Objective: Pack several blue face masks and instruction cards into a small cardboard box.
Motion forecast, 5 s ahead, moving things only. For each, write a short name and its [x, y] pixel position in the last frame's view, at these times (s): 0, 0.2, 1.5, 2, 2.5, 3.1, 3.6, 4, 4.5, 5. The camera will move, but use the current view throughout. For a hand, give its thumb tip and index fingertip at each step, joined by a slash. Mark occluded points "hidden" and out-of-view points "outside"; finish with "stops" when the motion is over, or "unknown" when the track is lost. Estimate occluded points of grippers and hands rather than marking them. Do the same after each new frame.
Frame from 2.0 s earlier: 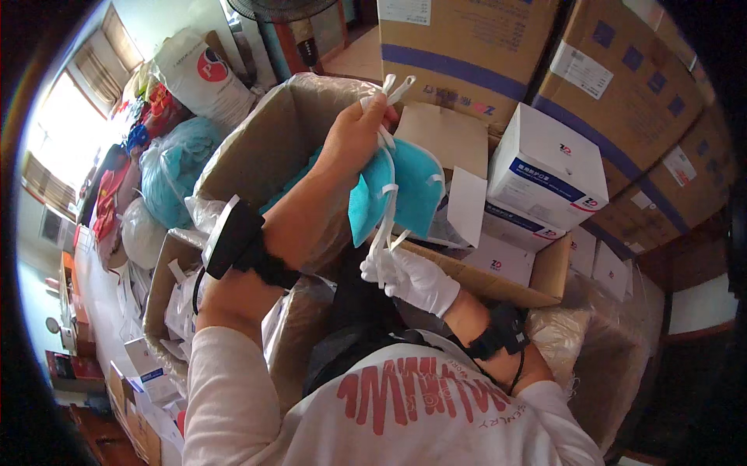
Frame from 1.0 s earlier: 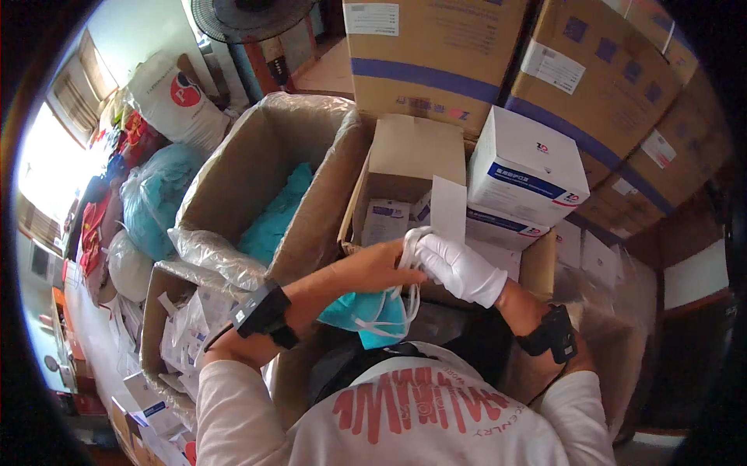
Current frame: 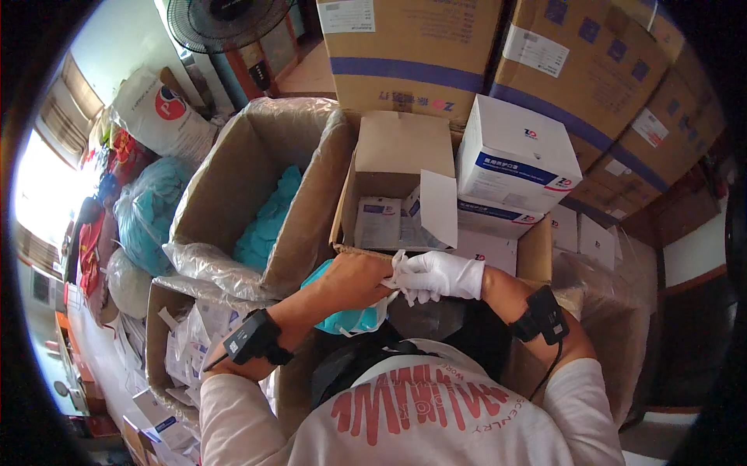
bunch of blue face masks: [347, 312] [352, 317] [371, 313] [353, 354] [344, 350] [269, 336] [328, 317] [340, 303] [347, 288] [360, 247]
left hand: [393, 288]/[381, 281] [388, 287]/[378, 279] [411, 264]/[407, 255] [405, 327]/[395, 323] [385, 335]/[382, 329] [306, 326]/[318, 320] [382, 297]/[370, 279] [391, 256]/[379, 255] [366, 217]/[364, 239] [310, 179]/[332, 207]
right hand: [398, 278]/[401, 290] [397, 287]/[392, 288] [411, 281]/[407, 278] [424, 330]/[423, 328] [410, 331]/[410, 340] [496, 348]/[488, 355] [456, 305]/[447, 309] [454, 280]/[448, 280] [397, 280]/[392, 282] [381, 276]/[379, 263]

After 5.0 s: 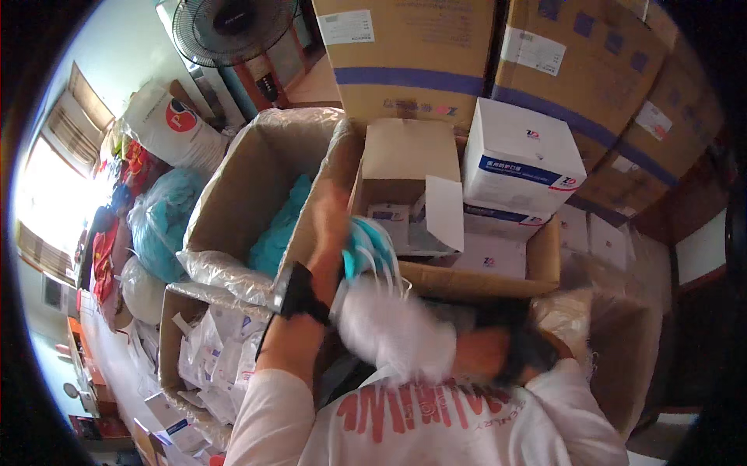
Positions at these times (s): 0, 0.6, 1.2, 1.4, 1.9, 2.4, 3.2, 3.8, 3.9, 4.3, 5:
bunch of blue face masks: [368, 250] [381, 248] [374, 258] [326, 225] [235, 231] hidden hidden hidden hidden hidden hidden
white elastic mask straps: hidden hidden [419, 232] [338, 390] [677, 311] hidden hidden hidden hidden hidden hidden
small open cardboard box: [409, 206] [409, 206] [409, 206] [409, 206] [409, 206] [409, 206] [404, 199] [401, 193] [395, 193] [396, 191] [408, 200]
stack of white mask pouches: hidden hidden hidden hidden hidden hidden [436, 223] [439, 239] [432, 239] [434, 220] [436, 199]
left hand: [319, 186]/[341, 212] [320, 177]/[347, 205] [342, 188]/[354, 206] [288, 186]/[295, 195] [214, 229]/[211, 218] [273, 194]/[279, 188] [335, 227]/[330, 218] [331, 238]/[328, 232] [330, 237]/[326, 231] [330, 237]/[325, 228] [403, 186]/[394, 187]
right hand: [387, 278]/[386, 266] [398, 217]/[381, 225] [390, 248]/[384, 240] [370, 306]/[356, 294] [687, 311]/[683, 302] [626, 257]/[614, 261] [447, 216]/[466, 205] [441, 237]/[452, 238] [439, 234]/[451, 236] [449, 219]/[453, 221] [449, 205]/[446, 198]

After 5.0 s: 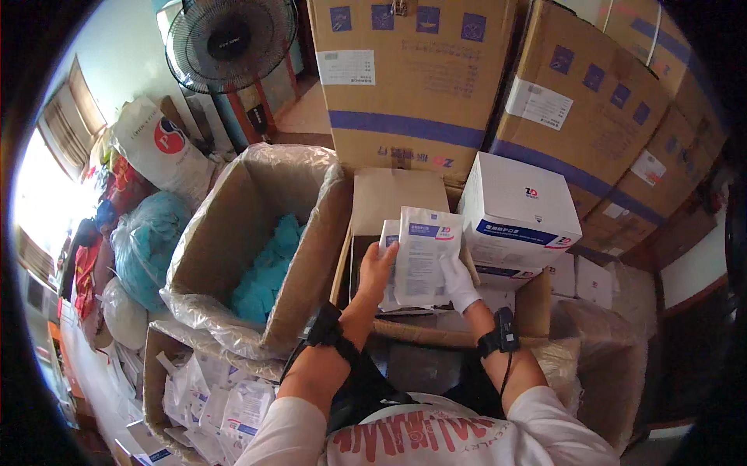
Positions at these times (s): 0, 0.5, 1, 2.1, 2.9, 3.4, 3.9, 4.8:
stack of white mask pouches: [425, 256] [423, 280] [391, 358] [379, 409] [362, 373] [384, 382] [375, 387] [363, 382]
bunch of blue face masks: hidden hidden hidden hidden [359, 309] [394, 338] [401, 344] [424, 368]
left hand: [392, 245]/[382, 243] [386, 237]/[385, 231] [390, 287]/[388, 264] [406, 368]/[401, 363] [340, 268]/[347, 281] [370, 296]/[367, 297] [378, 303]/[374, 302] [347, 283]/[348, 288]
right hand: [437, 263]/[435, 254] [435, 254]/[439, 251] [437, 274]/[442, 255] [412, 377]/[423, 383] [398, 423]/[415, 407] [416, 326]/[411, 320] [397, 324]/[395, 323] [415, 325]/[411, 318]

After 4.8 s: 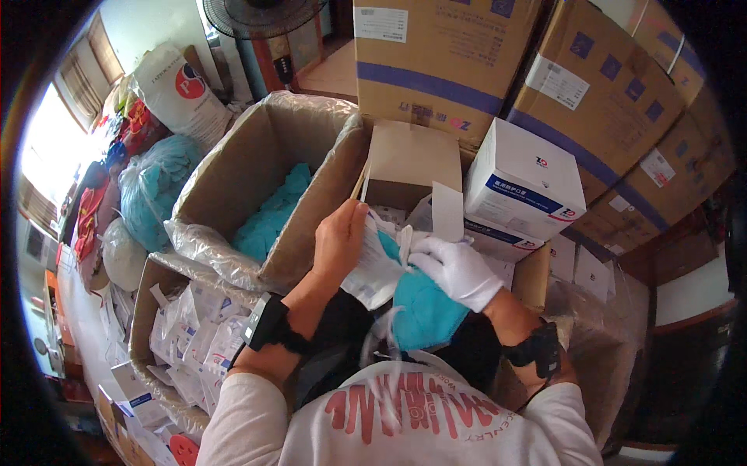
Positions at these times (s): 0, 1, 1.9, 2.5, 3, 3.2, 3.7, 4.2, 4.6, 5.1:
stack of white mask pouches: [373, 268] [264, 264] [234, 329] stops
bunch of blue face masks: [425, 305] [424, 229] [486, 267] [471, 312] [472, 314] [474, 317] [461, 273] [459, 306] [448, 282] [435, 246]
left hand: [362, 207]/[361, 214] [269, 228]/[274, 229] [208, 285]/[206, 287] [437, 274]/[450, 251] [445, 280]/[449, 268] [441, 298]/[443, 292] [434, 260]/[434, 257] [440, 294]/[442, 273] [425, 272]/[428, 257] [407, 258]/[410, 232]
right hand: [422, 258]/[419, 253] [449, 208]/[443, 206] [496, 240]/[495, 227] [456, 283]/[456, 274] [453, 286]/[461, 277] [453, 289]/[458, 275] [452, 259]/[424, 228] [432, 271]/[397, 247] [441, 243]/[432, 206] [472, 258]/[486, 222]

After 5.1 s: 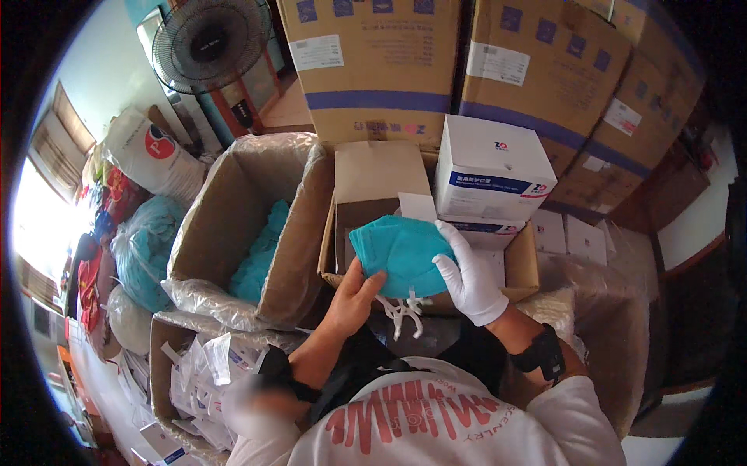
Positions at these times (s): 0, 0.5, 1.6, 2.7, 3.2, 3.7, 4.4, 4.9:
bunch of blue face masks: [403, 256] [402, 262] [340, 248] [370, 321] [357, 380] [256, 315] [338, 220] [295, 228]
left hand: [381, 273]/[380, 247] [382, 279]/[383, 255] [328, 180]/[336, 197] [393, 283]/[385, 286] [400, 371]/[384, 367] [269, 265]/[272, 279] [319, 153]/[333, 163] [280, 171]/[284, 181]
right hand: [439, 260]/[445, 222] [440, 252]/[434, 237] [416, 282]/[413, 297] [407, 293]/[399, 289] [434, 368]/[425, 368] [510, 298]/[507, 307] [397, 292]/[386, 306] [398, 317]/[394, 333]

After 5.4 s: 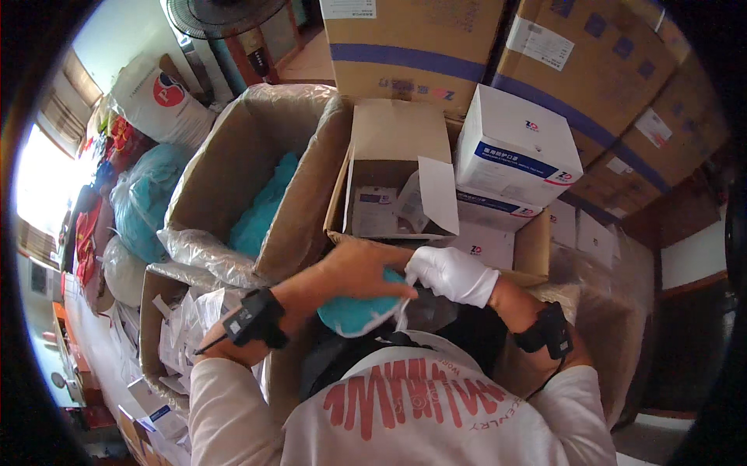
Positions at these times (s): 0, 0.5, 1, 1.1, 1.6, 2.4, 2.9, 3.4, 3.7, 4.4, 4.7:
bunch of blue face masks: [362, 306] [356, 337] [355, 343] [357, 351] [324, 377] [343, 358] [378, 320] [392, 325] [393, 316] [256, 305] [340, 295]
left hand: [405, 285]/[402, 261] [406, 313]/[398, 323] [396, 317]/[393, 325] [396, 311]/[398, 330] [384, 378]/[375, 386] [366, 301]/[349, 335] [381, 251]/[409, 257] [387, 264]/[409, 258] [384, 257]/[404, 254] [287, 275]/[286, 276] [373, 264]/[369, 259]
right hand: [416, 272]/[414, 278] [407, 292]/[402, 290] [420, 322]/[419, 321] [424, 324]/[421, 322] [465, 369]/[454, 366] [478, 325]/[476, 337] [435, 264]/[426, 277] [414, 274]/[403, 286] [402, 279]/[396, 277] [496, 323]/[495, 332] [450, 301]/[449, 304]

